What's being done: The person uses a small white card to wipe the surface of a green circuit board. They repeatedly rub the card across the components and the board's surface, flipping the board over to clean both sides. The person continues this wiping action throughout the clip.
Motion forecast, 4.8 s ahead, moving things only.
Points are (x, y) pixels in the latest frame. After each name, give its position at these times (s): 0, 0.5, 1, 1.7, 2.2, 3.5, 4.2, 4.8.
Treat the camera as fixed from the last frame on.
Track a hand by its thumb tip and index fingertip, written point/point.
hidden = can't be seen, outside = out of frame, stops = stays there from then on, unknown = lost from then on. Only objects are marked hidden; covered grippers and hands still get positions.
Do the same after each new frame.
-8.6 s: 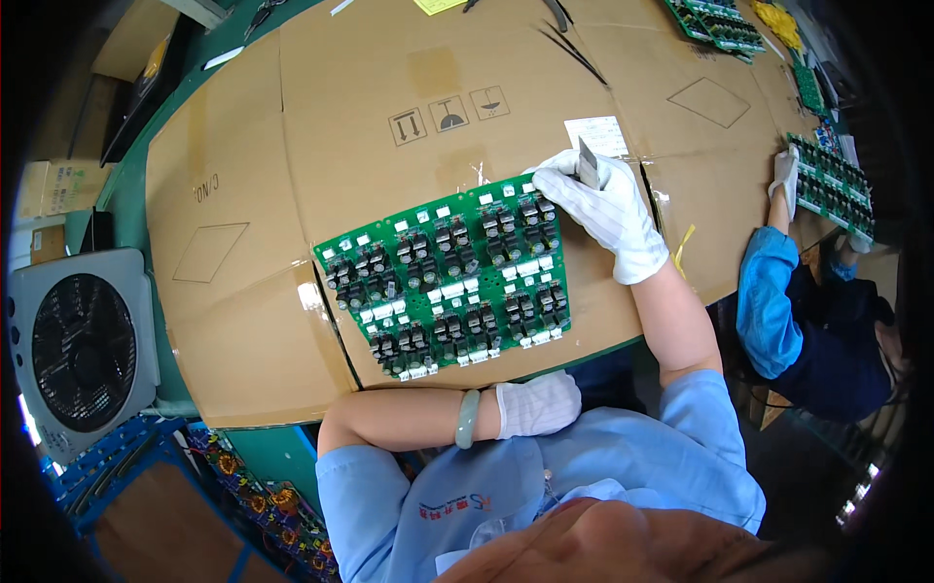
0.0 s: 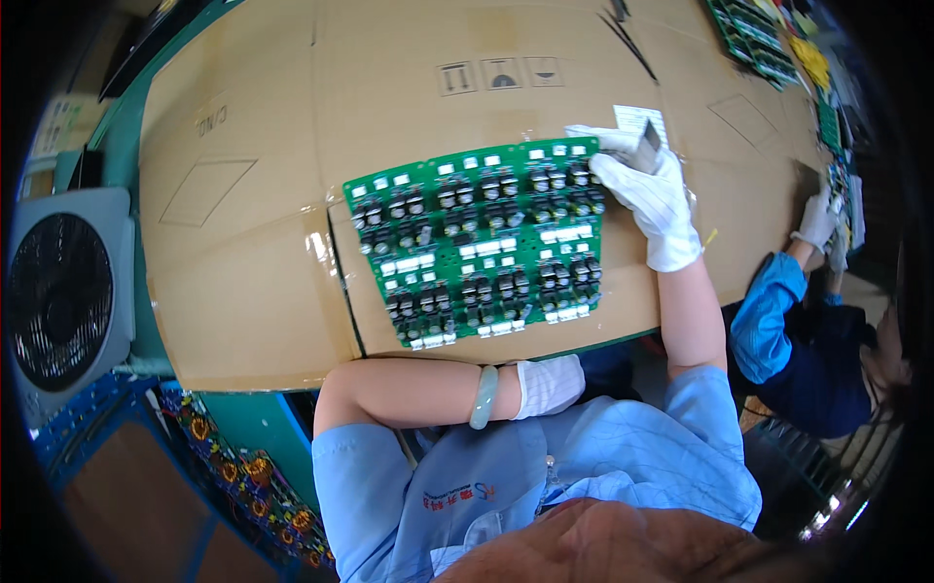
small white card-like blade: (647, 147) (625, 137) (620, 134) (635, 131) (678, 129) (640, 139) (637, 141) (691, 136)
right hand: (591, 162)/(577, 136) (575, 158)/(561, 136) (575, 155)/(558, 134) (588, 146)/(571, 125) (616, 134)/(611, 98) (600, 144)/(595, 124) (596, 148)/(592, 129) (638, 131)/(640, 101)

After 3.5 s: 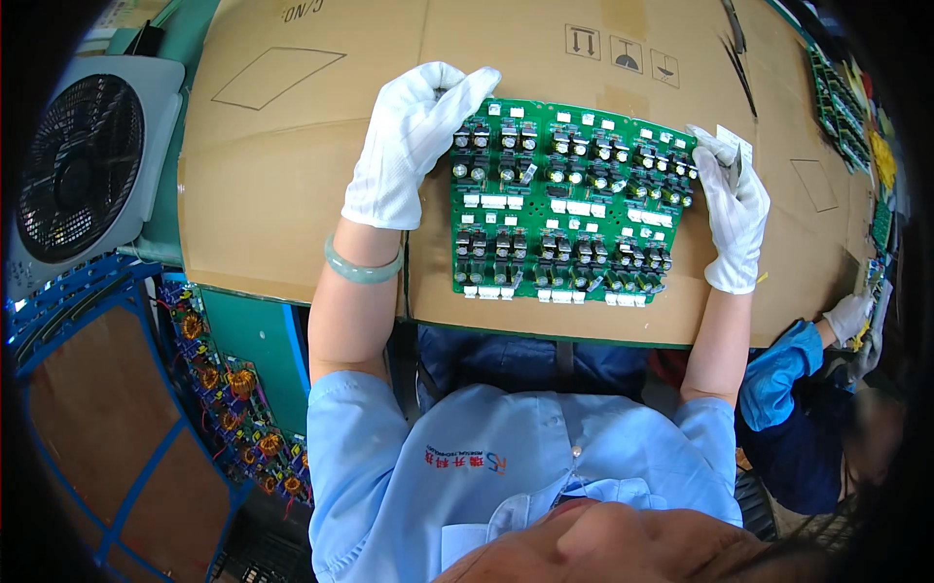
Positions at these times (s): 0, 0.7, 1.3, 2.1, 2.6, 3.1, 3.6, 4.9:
green circuit board panel: (569, 206) (567, 211) (567, 217) (575, 218) (575, 222) (578, 225) (572, 224) (577, 218)
small white card-like blade: (736, 165) (730, 165) (782, 180) (652, 335) (645, 346) (652, 350) (586, 333) (576, 312)
right hand: (699, 155)/(698, 135) (693, 157)/(693, 139) (739, 156)/(746, 131) (637, 321)/(666, 285) (631, 332)/(654, 301) (644, 324)/(659, 300) (588, 317)/(598, 284) (588, 299)/(591, 276)

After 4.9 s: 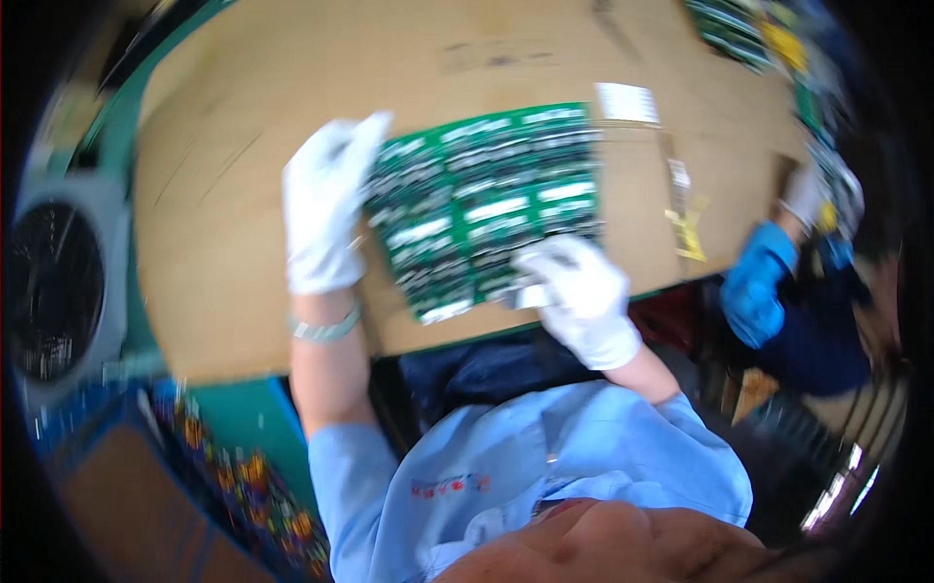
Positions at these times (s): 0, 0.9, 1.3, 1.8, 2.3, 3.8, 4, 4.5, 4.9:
green circuit board panel: (489, 211) (452, 201) (452, 202) (485, 211) (489, 214) (493, 222) stops
small white card-like blade: (525, 297) (455, 275) (460, 278) (510, 299) (647, 97) (588, 112) (593, 99) (589, 104) (569, 103)
left hand: (379, 125)/(374, 149) (337, 126)/(332, 155) (336, 130)/(332, 159) (375, 133)/(371, 154) (377, 126)/(376, 156) (351, 127)/(369, 136) (362, 130)/(377, 138) (380, 171)/(383, 153) (399, 208)/(398, 188)
right hand: (533, 282)/(525, 259) (480, 268)/(477, 250) (485, 275)/(486, 258) (517, 287)/(518, 260) (610, 94)/(605, 75) (555, 122)/(552, 107) (565, 117)/(557, 109) (565, 114)/(559, 103) (555, 113)/(560, 97)

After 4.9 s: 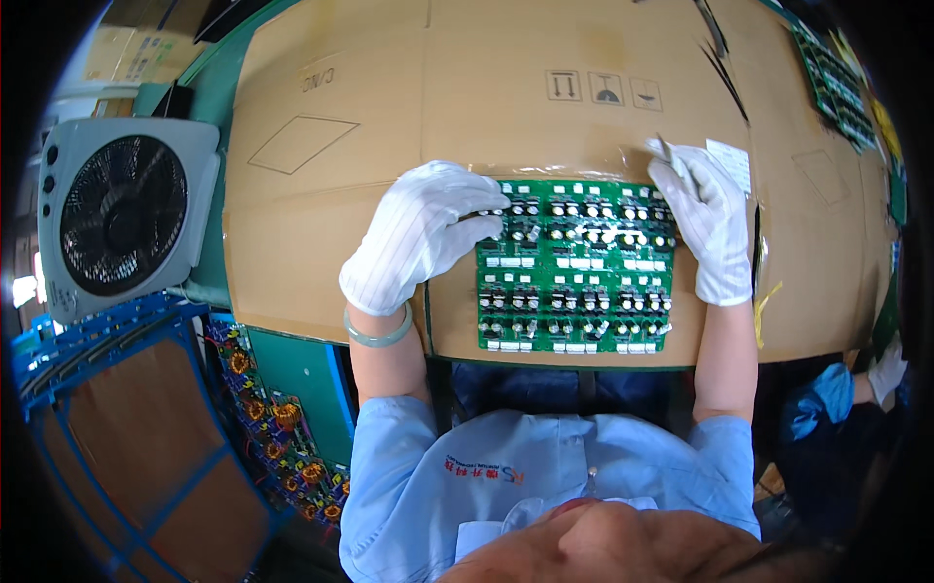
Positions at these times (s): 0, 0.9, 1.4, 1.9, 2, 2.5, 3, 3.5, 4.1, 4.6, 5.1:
green circuit board panel: (575, 267) (575, 268) (575, 268) (576, 273) (576, 276) (573, 272) (572, 278) (562, 259) (567, 238) (582, 276) (582, 276)
small white card-like blade: (676, 163) (619, 208) (615, 224) (615, 240) (612, 244) (660, 199) (646, 188) (620, 148) (687, 269) (755, 404) (714, 300)
left hand: (490, 227)/(493, 208) (484, 225)/(491, 208) (485, 222)/(487, 214) (490, 231)/(504, 196) (490, 234)/(506, 192) (485, 199)/(494, 169) (507, 214)/(503, 185) (492, 188)/(490, 172) (476, 110)/(473, 95) (519, 65)/(497, 5) (486, 134)/(477, 100)
right hand: (660, 171)/(668, 154) (616, 225)/(623, 190) (636, 235)/(623, 201) (639, 246)/(622, 196) (639, 254)/(621, 196) (651, 208)/(649, 170) (628, 205)/(643, 176) (612, 192)/(613, 166) (679, 284)/(692, 265) (732, 405)/(747, 394) (666, 378)/(681, 346)

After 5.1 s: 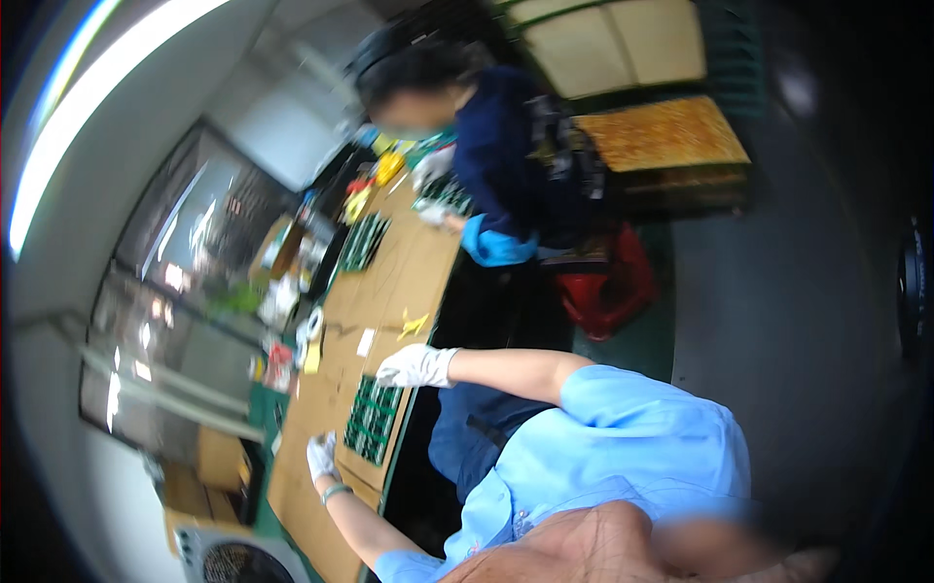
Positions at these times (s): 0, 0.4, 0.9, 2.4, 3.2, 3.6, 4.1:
small white card-like blade: (349, 373) (345, 387) (329, 384) (343, 369) (348, 386) stops
right hand: (375, 392)/(375, 385) (347, 397)/(345, 392) (329, 389)/(330, 390) (340, 377)/(338, 374) (357, 392)/(343, 401) stops

